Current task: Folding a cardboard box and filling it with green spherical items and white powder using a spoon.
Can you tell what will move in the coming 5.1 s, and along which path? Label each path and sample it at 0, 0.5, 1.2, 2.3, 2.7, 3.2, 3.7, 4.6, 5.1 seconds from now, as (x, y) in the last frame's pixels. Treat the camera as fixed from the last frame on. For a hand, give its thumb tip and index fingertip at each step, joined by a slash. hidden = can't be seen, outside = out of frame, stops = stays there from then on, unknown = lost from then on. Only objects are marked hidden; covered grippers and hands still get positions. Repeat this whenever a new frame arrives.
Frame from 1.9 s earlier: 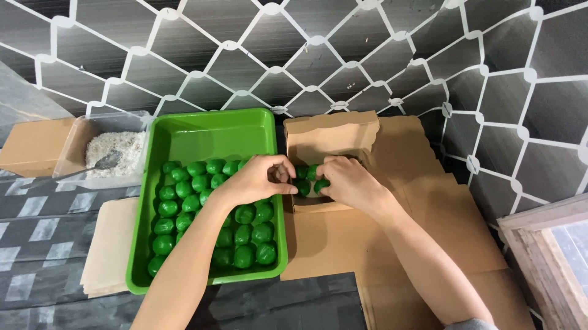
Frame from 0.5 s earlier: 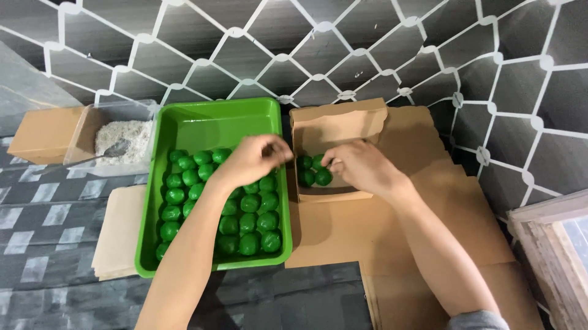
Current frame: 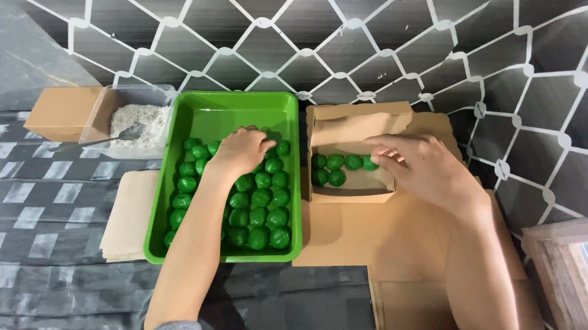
green ball: hidden hidden (234, 147) (325, 165) (360, 170) (354, 176) stops
green ball: (214, 148) (214, 148) (214, 148) (214, 148) (214, 148) (214, 148) (214, 148) (223, 142) (290, 155)
left hand: (270, 145)/(262, 150) (256, 151)/(267, 139) (211, 153)/(239, 137) (319, 169)/(317, 149) (320, 180)/(318, 176) (320, 184)/(318, 176) (299, 149)/(300, 146) (222, 152)/(227, 138) (290, 180)/(285, 158)
right hand: (380, 159)/(364, 144) (371, 169)/(360, 147) (373, 175)/(358, 146) (320, 182)/(315, 155) (362, 180)/(359, 166) (358, 186)/(361, 172) (368, 163)/(370, 167) (386, 157)/(377, 144) (305, 191)/(295, 160)

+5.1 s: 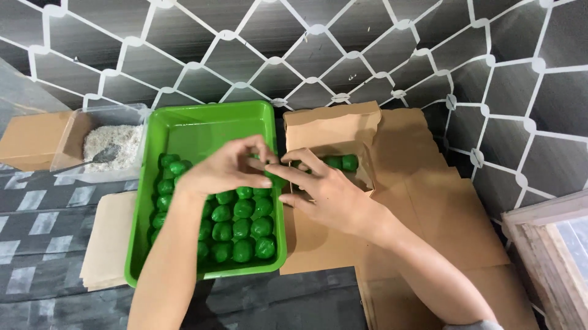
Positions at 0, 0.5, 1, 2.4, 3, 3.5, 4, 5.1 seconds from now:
green ball: (272, 163) (347, 171) (347, 178) hidden (351, 175) hidden hidden hidden
left hand: (270, 188)/(263, 167) (303, 190)/(302, 178) (301, 193)/(302, 181) (302, 193)/(302, 182) (302, 186)/(307, 183) (305, 193)/(300, 203) (303, 190)/(298, 201) (296, 187)/(297, 193)
right hand: (285, 198)/(271, 168) (352, 181)/(350, 171) (357, 182)/(357, 176) (357, 181)/(357, 176) (367, 165)/(359, 167) (346, 189)/(346, 195) (352, 181)/(352, 192) (343, 190)/(349, 195)

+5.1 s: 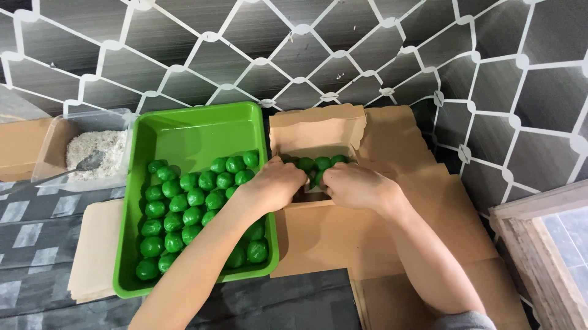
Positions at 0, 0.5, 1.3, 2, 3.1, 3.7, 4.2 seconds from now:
metal spoon: (77, 168) (77, 168) (77, 168) (77, 168) (77, 168) (78, 170) (60, 138)
left hand: (287, 189)/(288, 195) (330, 187)/(328, 188) (352, 234)/(338, 190) (353, 243)/(338, 192) (67, 137)/(73, 132) (64, 178)/(60, 174) (58, 149)/(47, 161)
right hand: (335, 191)/(340, 196) (361, 138)/(379, 107) (334, 145)/(337, 138) (323, 137)/(344, 140) (344, 143)/(339, 146) (344, 143)/(336, 145) (344, 143)/(334, 143)

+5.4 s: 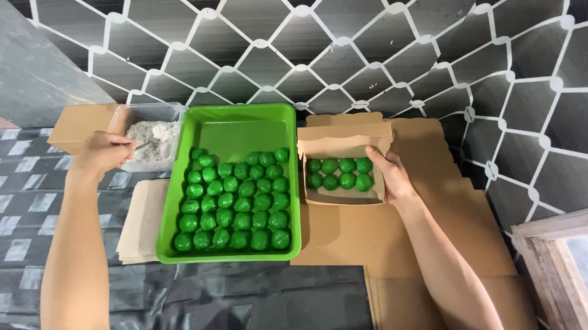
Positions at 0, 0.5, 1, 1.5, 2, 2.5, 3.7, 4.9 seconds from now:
metal spoon: (147, 144) (129, 148) (131, 154) (126, 152) (129, 156) (179, 156) (331, 183) (348, 198)
left hand: (129, 147)/(139, 147) (118, 157)/(126, 152) (114, 165)/(119, 161) (114, 162)/(119, 171) (114, 164)/(116, 177) (159, 164)/(155, 181) (307, 184)/(303, 195) (323, 200)/(317, 203)
right hand: (369, 148)/(360, 143) (369, 149)/(360, 145) (369, 148)/(363, 149) (369, 149)/(363, 148) (369, 149)/(367, 149) (368, 149)/(363, 148) (357, 142)/(366, 150) (357, 137)/(363, 153)

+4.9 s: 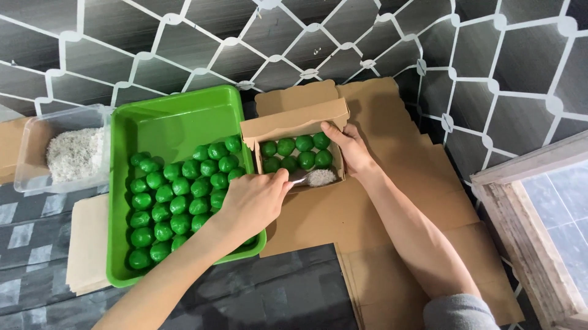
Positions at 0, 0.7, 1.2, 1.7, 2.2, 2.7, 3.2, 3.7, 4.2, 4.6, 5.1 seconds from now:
metal spoon: (305, 180) (304, 180) (307, 179) (303, 174) (299, 170) (292, 170) (288, 177) (279, 186) (272, 188) (237, 208) (41, 158)
left hand: (282, 186)/(277, 190) (283, 186)/(278, 191) (279, 188)/(280, 195) (275, 188)/(277, 193) (264, 187)/(273, 189) (257, 191)/(268, 189) (256, 194)/(266, 192) (247, 202)/(254, 206) (253, 199)/(244, 207) (207, 222)/(211, 234) (28, 172)/(13, 183)
right hand: (303, 113)/(314, 129) (302, 113)/(314, 121) (303, 114)/(314, 127) (299, 113)/(314, 128) (301, 113)/(313, 124) (305, 116)/(315, 124) (304, 115)/(316, 127) (323, 123)/(324, 117) (321, 120)/(321, 121) (329, 125)/(320, 117) (329, 123)/(320, 115)

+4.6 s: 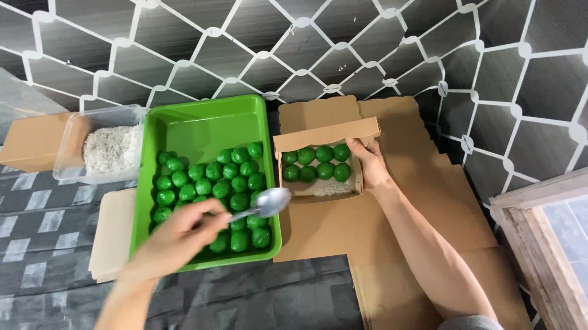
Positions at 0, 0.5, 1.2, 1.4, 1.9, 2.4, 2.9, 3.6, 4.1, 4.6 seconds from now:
metal spoon: (254, 211) (78, 151) (105, 160) (108, 163) (94, 156) (88, 169) (91, 163) stops
left hand: (226, 222)/(228, 234) (66, 163)/(52, 171) (101, 163)/(102, 169) (100, 168)/(106, 172) (79, 166)/(85, 174) (74, 181)/(76, 194) (77, 177)/(80, 188) (76, 175)/(80, 191) (78, 180)/(79, 195) (75, 178)/(74, 195)
right hand: (348, 138)/(340, 130) (349, 136)/(340, 129) (350, 136)/(360, 141) (350, 136)/(361, 142) (349, 136)/(349, 130) (350, 135)/(347, 128) (349, 136)/(346, 130) stops

